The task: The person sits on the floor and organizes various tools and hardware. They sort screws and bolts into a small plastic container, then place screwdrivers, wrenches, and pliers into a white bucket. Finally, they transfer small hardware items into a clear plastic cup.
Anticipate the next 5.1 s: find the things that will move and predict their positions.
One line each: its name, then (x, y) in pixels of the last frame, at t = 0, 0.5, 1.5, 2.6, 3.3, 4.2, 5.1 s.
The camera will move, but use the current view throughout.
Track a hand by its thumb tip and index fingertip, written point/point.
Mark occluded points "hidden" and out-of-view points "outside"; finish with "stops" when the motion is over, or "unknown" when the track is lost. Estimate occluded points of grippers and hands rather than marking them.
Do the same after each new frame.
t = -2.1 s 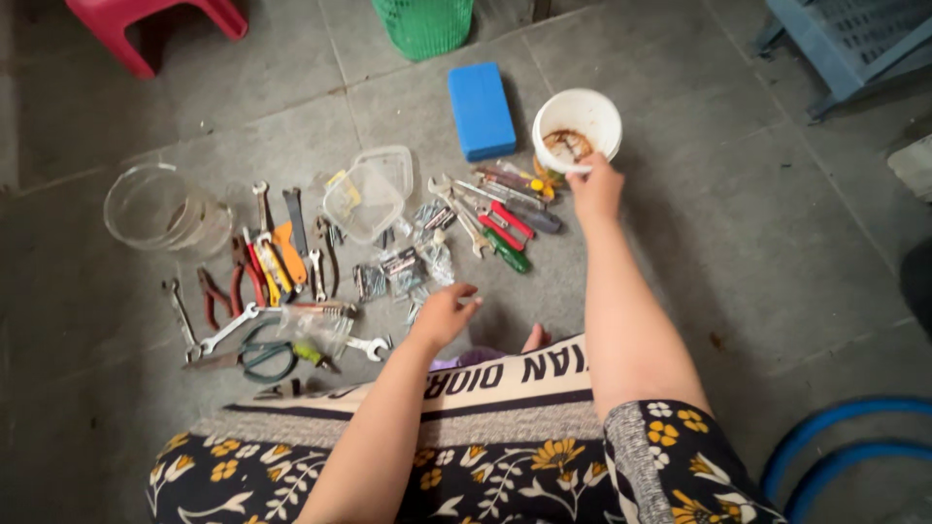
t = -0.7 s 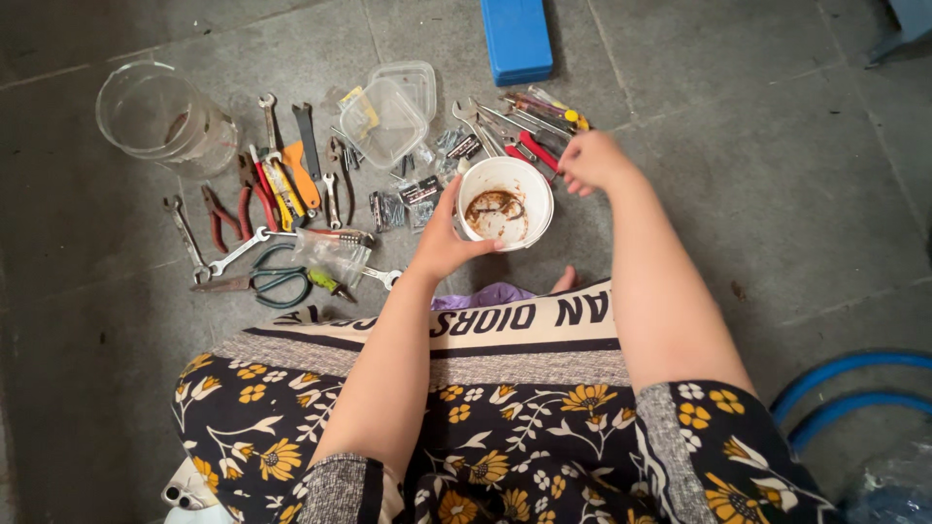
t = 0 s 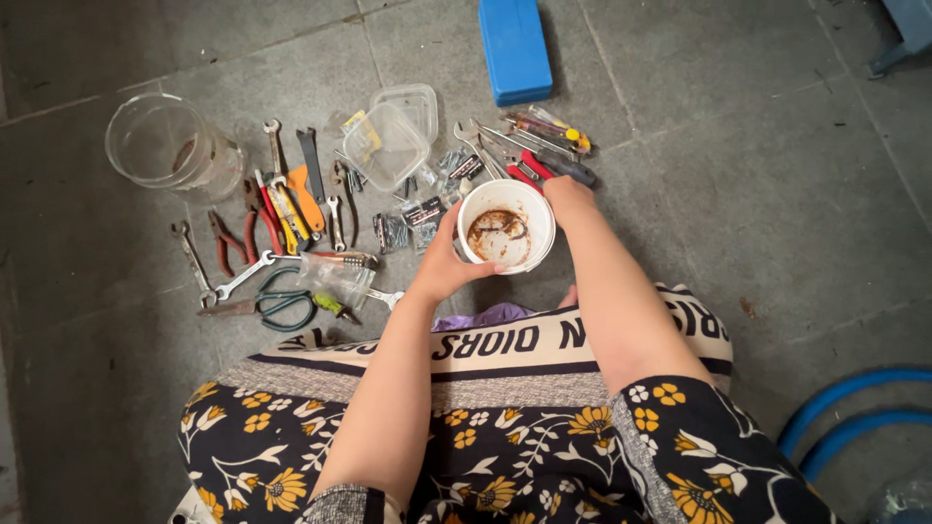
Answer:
white plastic bucket: (505, 227) (508, 229) (555, 258) (612, 221) (617, 217) (636, 220) (636, 220)
green-handled screwdriver: hidden hidden (682, 163) (625, 197) (630, 210) stops
left hand: (500, 271)/(467, 200) (489, 247)/(458, 213) (524, 271)/(521, 258) (584, 242)/(568, 220) (584, 243)/(571, 225) (518, 221)/(507, 215) (547, 190)/(532, 200)
right hand: (555, 195)/(555, 196) (536, 191)/(542, 190) (647, 202)/(648, 178) (611, 213)/(623, 206) (654, 231)/(667, 229) (657, 201)/(669, 199) (646, 188)/(654, 187)

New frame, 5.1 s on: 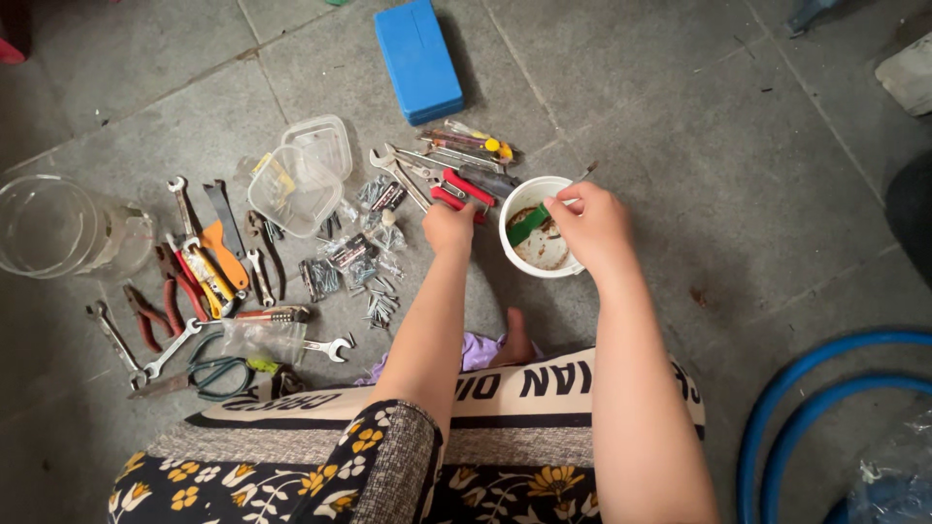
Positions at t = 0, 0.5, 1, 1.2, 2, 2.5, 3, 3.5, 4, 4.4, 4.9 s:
red-handled snips: (454, 189) (448, 184) (493, 238) (522, 255) (565, 207) (541, 234) (530, 244) (521, 261) stops
left hand: (472, 205)/(459, 217) (454, 194)/(457, 211) (483, 296)/(467, 291) (492, 308)/(474, 295) (457, 305)/(447, 297) (449, 295)/(442, 292) (453, 299)/(448, 296) (444, 262)/(437, 260) (457, 224)/(429, 229) (461, 224)/(425, 224) (450, 209)/(438, 224)
right hand: (550, 203)/(562, 199) (537, 205)/(540, 200) (512, 256)/(504, 241) (532, 266)/(525, 257) (573, 214)/(577, 207) (547, 252)/(554, 240) (548, 261)/(541, 252) (550, 240)/(550, 230) (539, 228)/(538, 218) (536, 224)/(536, 212) (554, 208)/(557, 199)

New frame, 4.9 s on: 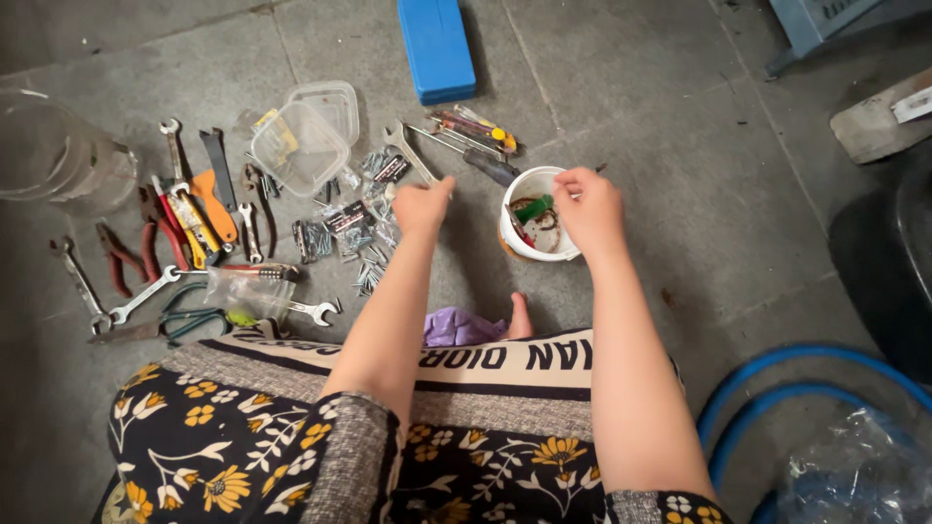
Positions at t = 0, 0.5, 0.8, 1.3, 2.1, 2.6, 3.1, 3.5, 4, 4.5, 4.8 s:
large silver wrench: (417, 160) (443, 142) (524, 185) (579, 222) stops
gray-handled screwdriver: (475, 159) (475, 159) (475, 159) (475, 159) (475, 159) (475, 159) (475, 159) (471, 160) (467, 165) (413, 119) (491, 160)
left hand: (449, 183)/(433, 198) (465, 169)/(459, 188) (527, 210)/(525, 216) (538, 237)/(540, 254) (520, 285)/(526, 263) (509, 274)/(509, 258) (484, 211)/(480, 192) (487, 193)/(499, 166) (483, 192)/(492, 177) (399, 132)/(380, 125) (446, 170)/(453, 165)
right hand: (558, 185)/(560, 178) (538, 196)/(553, 153) (516, 230)/(521, 182) (596, 194)/(606, 196) (592, 213)/(591, 219) (605, 199)/(636, 183) (608, 170)/(614, 163) (614, 162)/(615, 158) (620, 162)/(619, 159) (605, 159)/(601, 156) (609, 173)/(593, 165)

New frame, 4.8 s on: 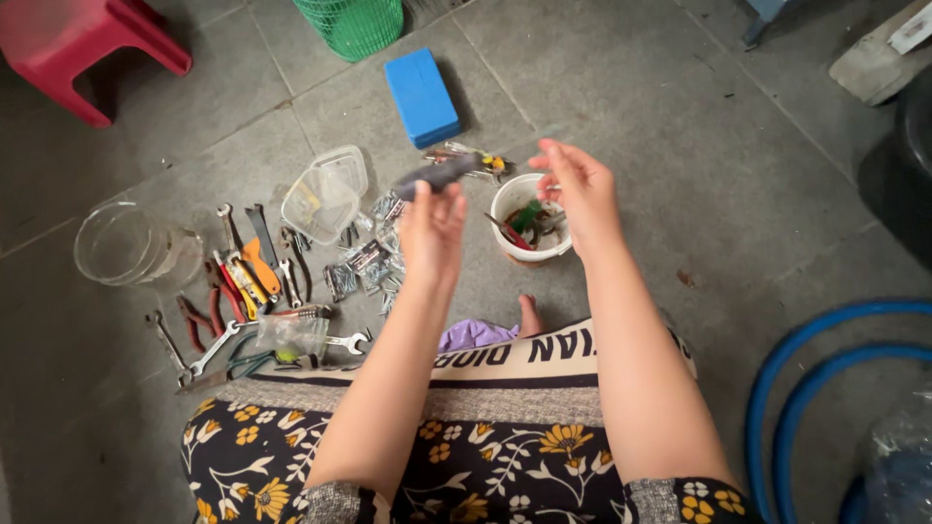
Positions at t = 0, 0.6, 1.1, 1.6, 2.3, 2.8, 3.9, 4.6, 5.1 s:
large silver wrench: (555, 220) (558, 211) (560, 204) (578, 178) stops
gray-handled screwdriver: (454, 169) (561, 209) (544, 231) (549, 240) (541, 237) (541, 237) (541, 237) (541, 237) hidden
utility knife with yellow knob: (478, 160) (478, 160) (478, 160) (478, 160) (478, 160) (478, 160) (468, 154) (492, 135) (532, 179)
left hand: (419, 185)/(427, 180) (513, 249)/(520, 248) (517, 266)/(521, 249) (517, 262)/(520, 246) (505, 245)/(484, 241) (516, 266)/(497, 249) (470, 156)/(468, 167) (494, 153)/(483, 148) (515, 194)/(504, 170)
right hand: (554, 154)/(543, 152) (574, 166)/(589, 178) (552, 219)/(544, 209) (568, 251)/(558, 231) (520, 208)/(521, 194) (532, 189)/(533, 185) (537, 166)/(539, 163) (550, 148)/(556, 129) (531, 170)/(547, 165)

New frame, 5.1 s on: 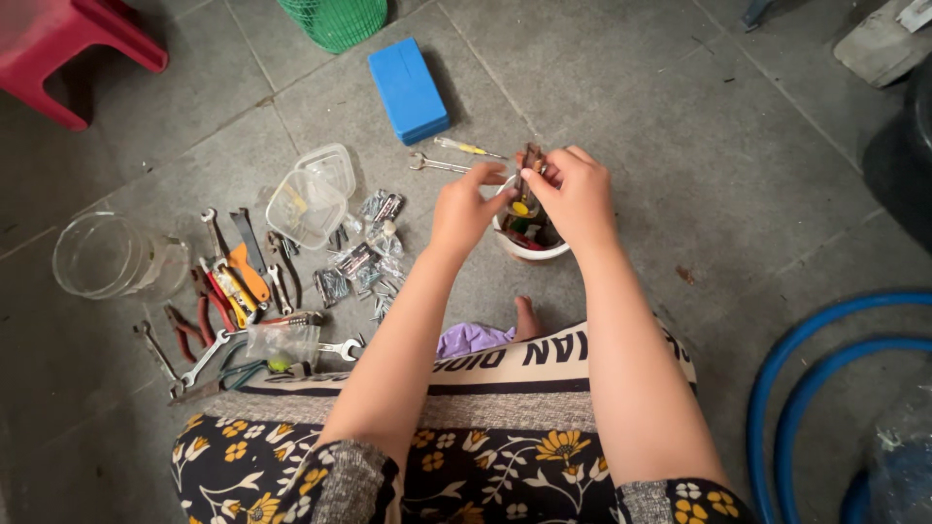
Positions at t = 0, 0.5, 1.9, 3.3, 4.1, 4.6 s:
utility knife with yellow knob: (527, 183) (517, 200) (520, 194) (514, 203) stops
left hand: (511, 195)/(499, 171) (491, 231)/(490, 230) (493, 238)/(489, 234) (484, 235)/(485, 232) (497, 182)/(495, 156) (492, 177)/(490, 156)
right hand: (526, 172)/(543, 166) (513, 182)/(533, 191) (513, 187)/(534, 173) (532, 180)/(539, 162) (558, 133)/(562, 128) (557, 129)/(561, 125)

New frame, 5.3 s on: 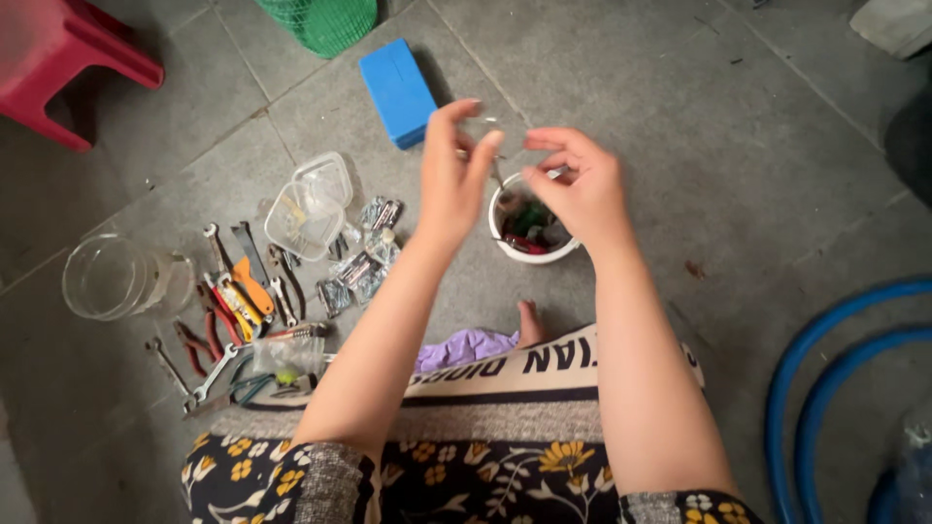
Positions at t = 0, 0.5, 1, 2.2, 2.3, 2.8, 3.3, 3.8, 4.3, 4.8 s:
slim silver wrench: (492, 157) (544, 195) (546, 212) (544, 216) (561, 197) stops
small yellow tester screwdriver: (468, 160) (468, 160) (468, 160) (468, 160) (468, 160) (468, 160) (483, 149) (487, 167) (503, 221) (515, 267)
left hand: (495, 142)/(472, 109) (524, 212)/(498, 181) (484, 215)/(476, 201) (505, 249)/(496, 239) (501, 242)/(493, 234) (468, 186)/(462, 182) (472, 161)/(479, 134) (471, 175)/(471, 163) (489, 245)/(486, 237) (490, 300)/(487, 290)
right hand: (528, 171)/(534, 135) (533, 202)/(539, 191) (537, 196)/(554, 167) (537, 219)/(537, 205) (542, 204)/(546, 188) (599, 133)/(595, 124) (634, 107)/(627, 99) (633, 106)/(626, 101) (540, 201)/(540, 181) (517, 270)/(515, 255)

